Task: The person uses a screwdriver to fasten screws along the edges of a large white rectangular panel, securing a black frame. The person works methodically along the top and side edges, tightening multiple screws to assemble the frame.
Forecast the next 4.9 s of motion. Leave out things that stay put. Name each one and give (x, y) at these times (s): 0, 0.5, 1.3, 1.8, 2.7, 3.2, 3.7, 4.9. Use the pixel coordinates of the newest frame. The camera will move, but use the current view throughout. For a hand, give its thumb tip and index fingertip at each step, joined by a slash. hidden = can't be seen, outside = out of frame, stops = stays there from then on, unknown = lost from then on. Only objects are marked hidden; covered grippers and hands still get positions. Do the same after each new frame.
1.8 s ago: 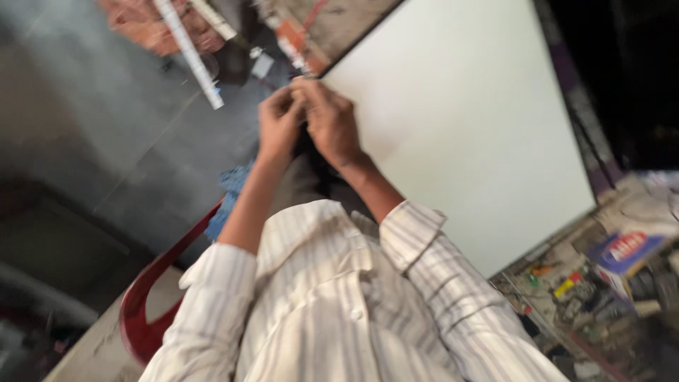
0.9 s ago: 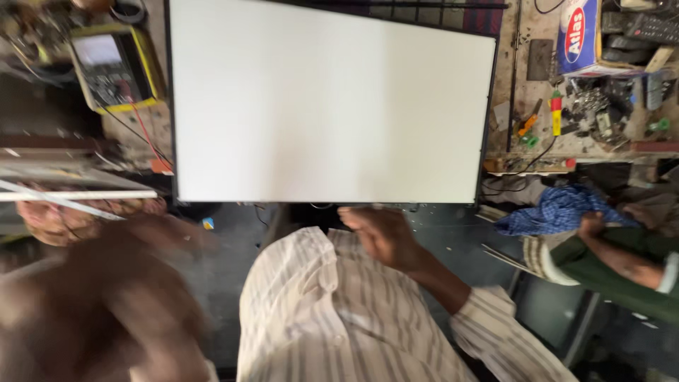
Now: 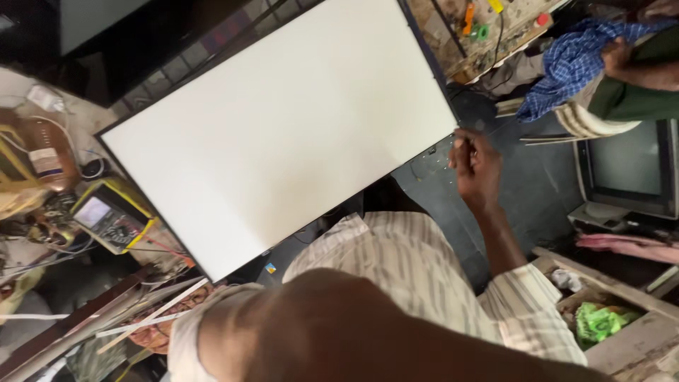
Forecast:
long black frame strip: (448, 27) (448, 27) outside outside outside outside (441, 4) (423, 36)
left hand: (304, 348)/(314, 324) (387, 112)/(386, 99) (433, 83)/(431, 78) (440, 69)/(439, 68) (453, 23)/(449, 25) (451, 31)/(446, 33) (442, 47)/(438, 48) (426, 74)/(423, 77)
right hand: (462, 139)/(457, 136) (469, 64)/(473, 62) (467, 66)/(468, 63) (473, 62)/(476, 54) (483, 101)/(480, 100) (483, 111)/(479, 106) (479, 121)/(477, 113) (461, 135)/(460, 130)

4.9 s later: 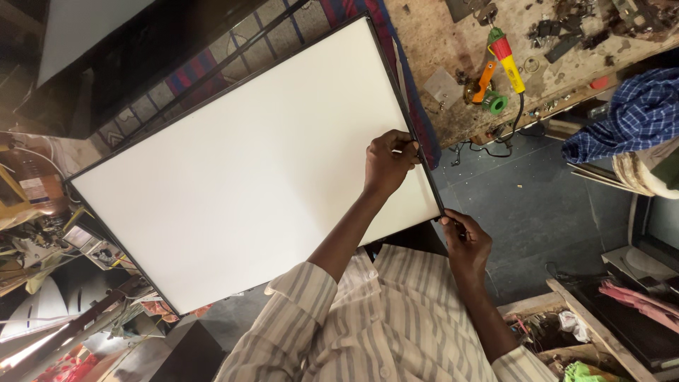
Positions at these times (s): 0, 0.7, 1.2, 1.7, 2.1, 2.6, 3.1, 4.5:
long black frame strip: (404, 115) (406, 127) (409, 131) (409, 135) (414, 141) (424, 149) (432, 155) (436, 157)
small yellow-handled screwdriver: hidden hidden hidden (454, 225) (454, 225) (461, 214) hidden (433, 159)
left hand: (414, 143)/(413, 143) (412, 142)/(408, 143) (411, 140)/(403, 145) (413, 141)/(399, 145) (417, 144)/(412, 134) (422, 143)/(424, 140) (429, 140)/(430, 135) (430, 134)/(430, 131)
right hand: (443, 219)/(446, 209) (439, 216)/(442, 212) (441, 212)/(444, 212) (439, 212)/(440, 211) (439, 212)/(439, 208) (460, 211)/(461, 202) (461, 175)/(456, 163) (438, 162)/(443, 164)

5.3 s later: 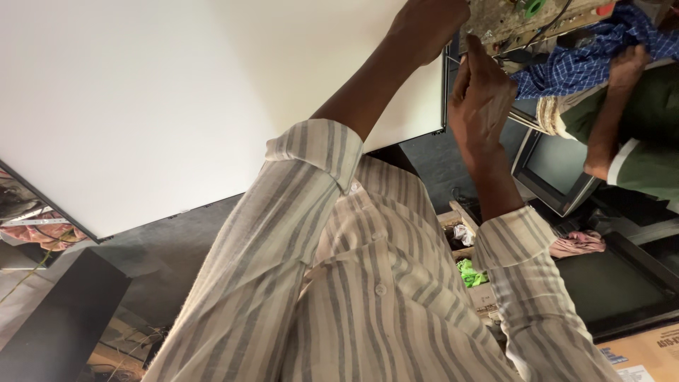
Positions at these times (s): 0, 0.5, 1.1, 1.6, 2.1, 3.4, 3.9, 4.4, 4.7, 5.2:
long black frame strip: (445, 62) (446, 62) (447, 62) (447, 62) hidden (452, 13) stops
small yellow-handled screwdriver: (456, 62) (457, 63) (457, 62) (458, 62) (460, 59) (484, 81) (513, 10) outside outside outside
right hand: (469, 56)/(469, 35) (470, 60)/(470, 37) (464, 58)/(467, 40) (462, 62)/(462, 50) (467, 58)/(464, 71) (478, 72)/(480, 55) (509, 11)/outside outside outside outside

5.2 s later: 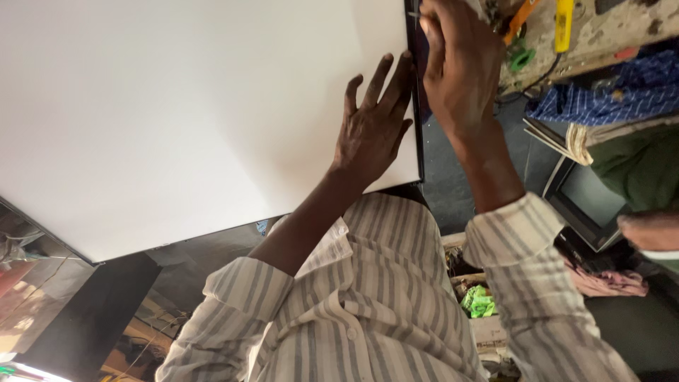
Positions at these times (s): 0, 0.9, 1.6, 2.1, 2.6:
small yellow-handled screwdriver: (418, 14) (422, 202) (424, 190) (423, 184) (425, 184)
left hand: (410, 120)/(412, 73) (407, 155)/(405, 151) (416, 163)/(412, 152) (416, 156)/(414, 151) (409, 151)/(408, 158)
right hand: (426, 15)/(423, 4) (427, 215)/(428, 205) (430, 199)/(431, 190) (426, 189)/(429, 189) (429, 189)/(445, 172)

